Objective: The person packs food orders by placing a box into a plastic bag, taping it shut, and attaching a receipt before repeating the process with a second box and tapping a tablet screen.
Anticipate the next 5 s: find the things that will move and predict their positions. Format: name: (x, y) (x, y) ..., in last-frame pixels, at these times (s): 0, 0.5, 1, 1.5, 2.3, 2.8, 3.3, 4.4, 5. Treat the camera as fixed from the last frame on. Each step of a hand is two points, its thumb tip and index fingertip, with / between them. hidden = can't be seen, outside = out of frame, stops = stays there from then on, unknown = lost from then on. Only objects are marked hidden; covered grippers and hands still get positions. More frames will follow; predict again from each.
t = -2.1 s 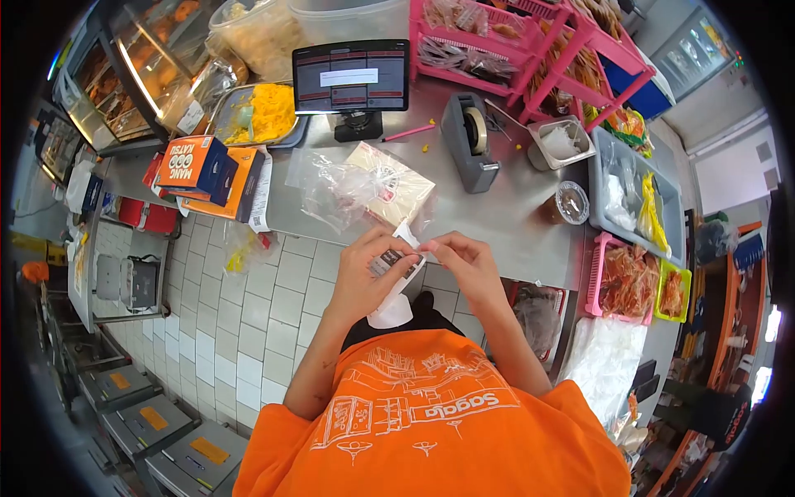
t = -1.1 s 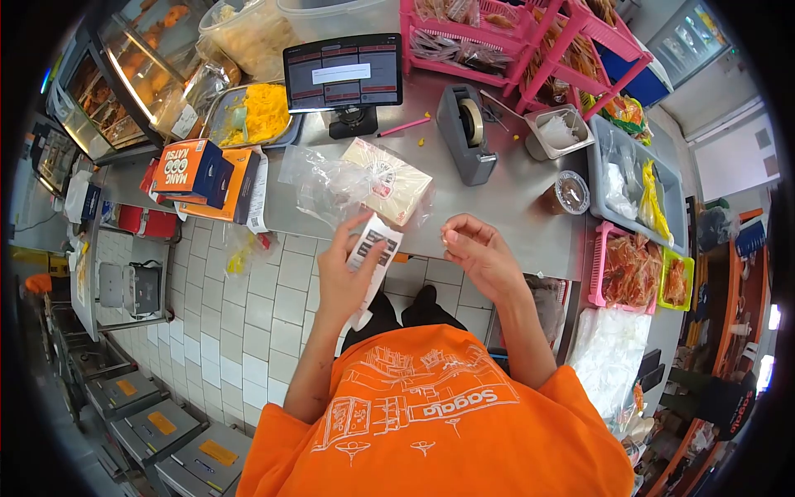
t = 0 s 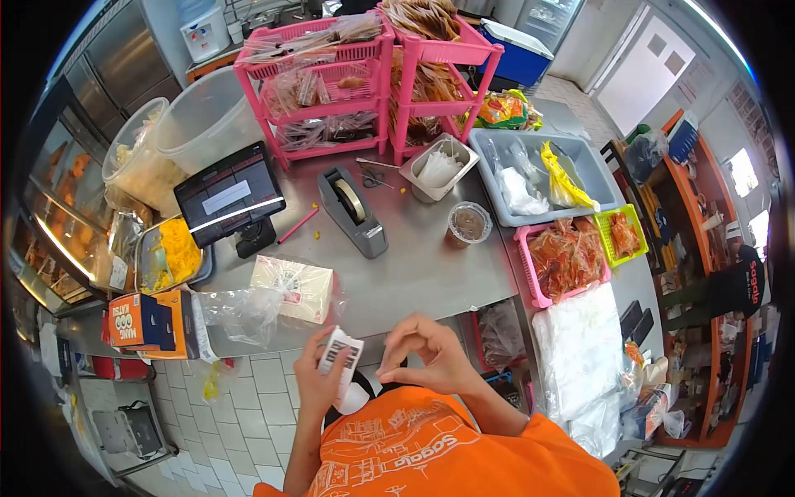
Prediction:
white paper receipt: (343, 367) (374, 363) (344, 345) (320, 364) (338, 324) (342, 323) (306, 306) (332, 294) (329, 298)
left hand: (344, 351)/(330, 330) (379, 351)/(371, 328) (344, 328)/(331, 309) (316, 356)/(307, 346) (332, 309)/(329, 302) (332, 308)/(336, 298) (291, 322)/(292, 320) (348, 336)/(351, 331) (346, 343)/(355, 339)
right hand: (391, 370)/(399, 362) (433, 360)/(434, 353) (457, 339)/(474, 345) (370, 219)/(373, 226) (390, 269)/(389, 269) (340, 286)/(339, 284) (322, 262)/(327, 258) (390, 253)/(390, 253) (365, 348)/(362, 354)

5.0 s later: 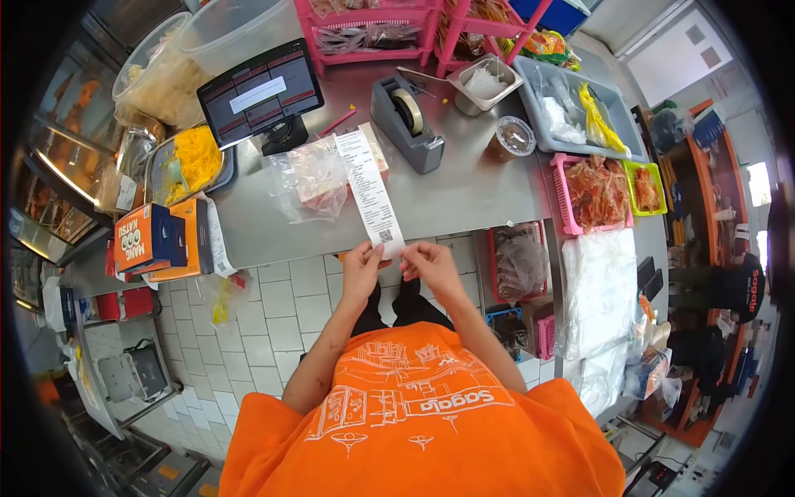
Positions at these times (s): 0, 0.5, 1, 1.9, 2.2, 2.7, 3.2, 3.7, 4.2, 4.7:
white paper receipt: (370, 195) (370, 198) (488, 358) (674, 339) (673, 335) (673, 335) hidden hidden hidden hidden
cream food box in tied plastic bag: (329, 169) (344, 160) (517, 335) (661, 337) (660, 334) (660, 334) (660, 334) hidden hidden hidden
clear plastic bag: hidden hidden (598, 386) (598, 386) (590, 391) (582, 394) (580, 343) (409, 317) (295, 393) (290, 387)
left hand: (384, 245)/(392, 242) (339, 166)/(337, 148) (530, 321)/(521, 325) (668, 343)/(669, 317) (614, 391)/(627, 380) (572, 392)/(582, 387) (572, 384)/(579, 363) (385, 377)/(384, 371) (279, 400)/(286, 404) (303, 398)/(298, 411)
right hand: (407, 249)/(402, 257) (384, 262)/(383, 269) (512, 379)/(520, 367) (620, 417)/(618, 420) (598, 404)/(600, 402) (627, 383)/(637, 378) (616, 360)/(604, 367) (436, 311)/(414, 317) (266, 400)/(254, 380) (294, 397)/(297, 400)

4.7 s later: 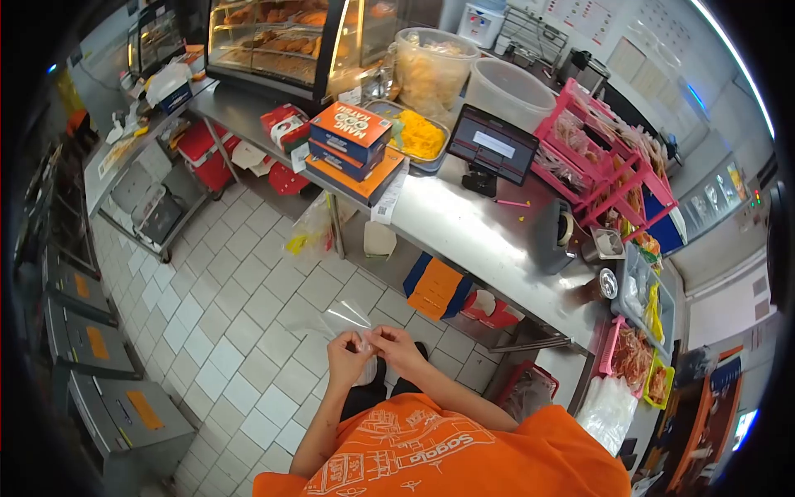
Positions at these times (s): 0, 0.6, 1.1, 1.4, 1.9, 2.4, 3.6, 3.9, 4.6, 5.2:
clear plastic bag: (348, 333) (404, 346) (404, 340) (381, 269) (376, 339) (429, 349) (504, 226) (495, 239) (498, 229) (498, 229)
left hand: (370, 344)/(356, 350) (372, 331)/(359, 343) (391, 320)/(392, 298) (302, 301)/(301, 288) (310, 330)/(317, 331) (358, 331)/(354, 337) (506, 213)/(505, 202) (470, 249)/(492, 217) (269, 131)/(250, 140) (274, 127)/(265, 135)
right hand: (371, 335)/(368, 340) (438, 341)/(447, 346) (440, 324)/(441, 327) (494, 289)/(493, 278) (448, 315)/(442, 311) (508, 326)/(498, 328) (507, 265)/(510, 226) (510, 273)/(513, 238) (412, 149)/(415, 137) (295, 118)/(306, 120)

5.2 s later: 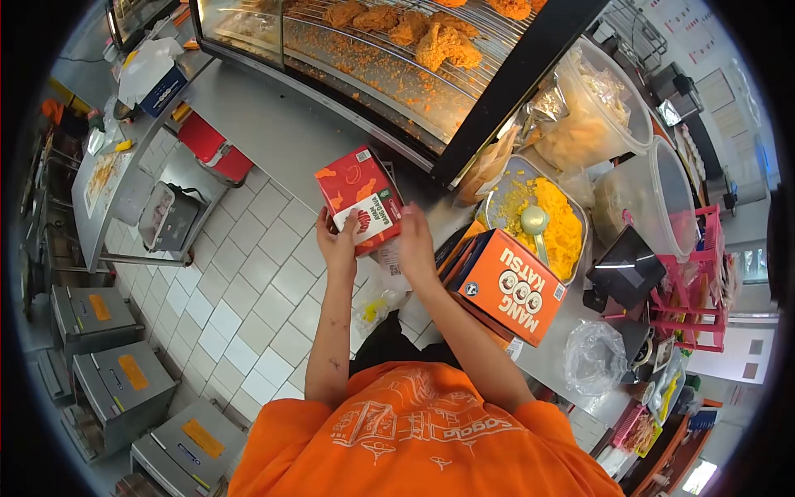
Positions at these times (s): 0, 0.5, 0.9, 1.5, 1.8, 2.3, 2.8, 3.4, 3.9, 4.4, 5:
clear plastic bag: (595, 357) (595, 357) (595, 357) (595, 357) (595, 357) (595, 357) (595, 357) (595, 357) (602, 360) (611, 372) (602, 376)
red chicken box: (360, 200) (332, 216) (269, 269) (517, 379) (556, 353) (569, 346) (569, 346) (561, 341) (581, 343) (609, 370) (589, 369)
white paper receipt with QR code: (388, 255) (384, 202) (375, 204) (621, 341) (627, 320) stops
left hand: (355, 211)/(331, 207) (318, 226)/(318, 224) (258, 289)/(261, 273) (509, 396)/(510, 354) (558, 356)/(555, 332) (554, 368)/(572, 352) (556, 370)/(571, 356) (554, 372)/(569, 359) (570, 369)/(588, 334) (599, 386)/(625, 368) (589, 359)/(578, 350)
right hand: (400, 215)/(413, 204) (387, 247)/(390, 240) (371, 260)/(368, 253) (631, 367)/(637, 358) (652, 370)/(654, 365) (640, 380)/(636, 376) (624, 393)/(622, 393) (563, 366)/(584, 344) (597, 377)/(600, 373) (601, 413)/(605, 407) (606, 384)/(604, 383)

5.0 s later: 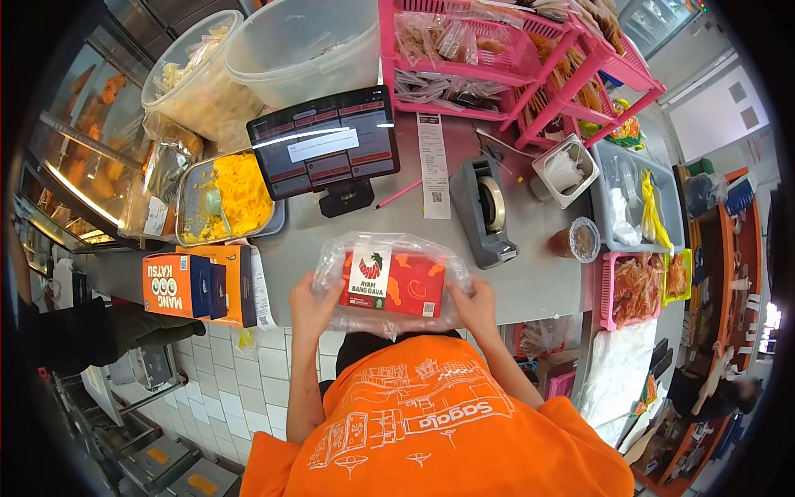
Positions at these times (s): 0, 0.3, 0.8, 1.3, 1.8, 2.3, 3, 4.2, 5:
clear plastic bag: (393, 286) (390, 304) (322, 320) (361, 304) (348, 305) (320, 305) (310, 321) (316, 311) (302, 316)
red chicken box: (393, 282) (393, 297) (353, 298) (365, 289) stops
left hand: (338, 280)/(323, 278) (303, 295)/(287, 305) (213, 403)/(211, 366) (250, 287)/(261, 285) (293, 336)/(283, 299) (292, 339)/(279, 335) (268, 346)/(260, 342) (289, 361)/(263, 353) (294, 369)/(263, 357)
right hand: (447, 283)/(452, 283) (491, 284)/(493, 272) (515, 303)/(512, 286) (414, 205)/(418, 180) (361, 175)/(351, 144) (344, 197)/(337, 174) (315, 276)/(306, 255) (331, 235)/(318, 197) (316, 190)/(306, 155)

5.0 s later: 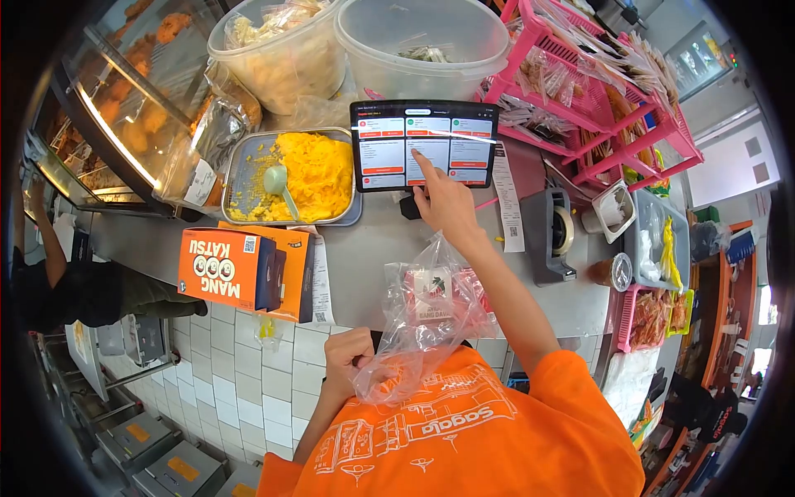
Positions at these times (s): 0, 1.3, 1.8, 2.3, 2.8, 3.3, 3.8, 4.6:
clear plastic bag: (422, 321) (446, 339) (478, 349) (470, 323) (450, 322) (422, 328) (402, 319) (488, 303)
left hand: (402, 375)/(356, 361) (411, 370)/(402, 349) (416, 337)/(421, 302) (373, 339)/(371, 315) (363, 354)/(352, 326) (341, 347)/(339, 322) (355, 339)/(360, 313) (398, 327)/(404, 304)
right hand: (421, 191)/(420, 154) (556, 409)/(486, 356) (553, 337)/(556, 332) (498, 390)/(487, 372) (456, 207)/(452, 184) (441, 204)/(436, 173) (451, 367)/(425, 344) (595, 300)/(616, 312)

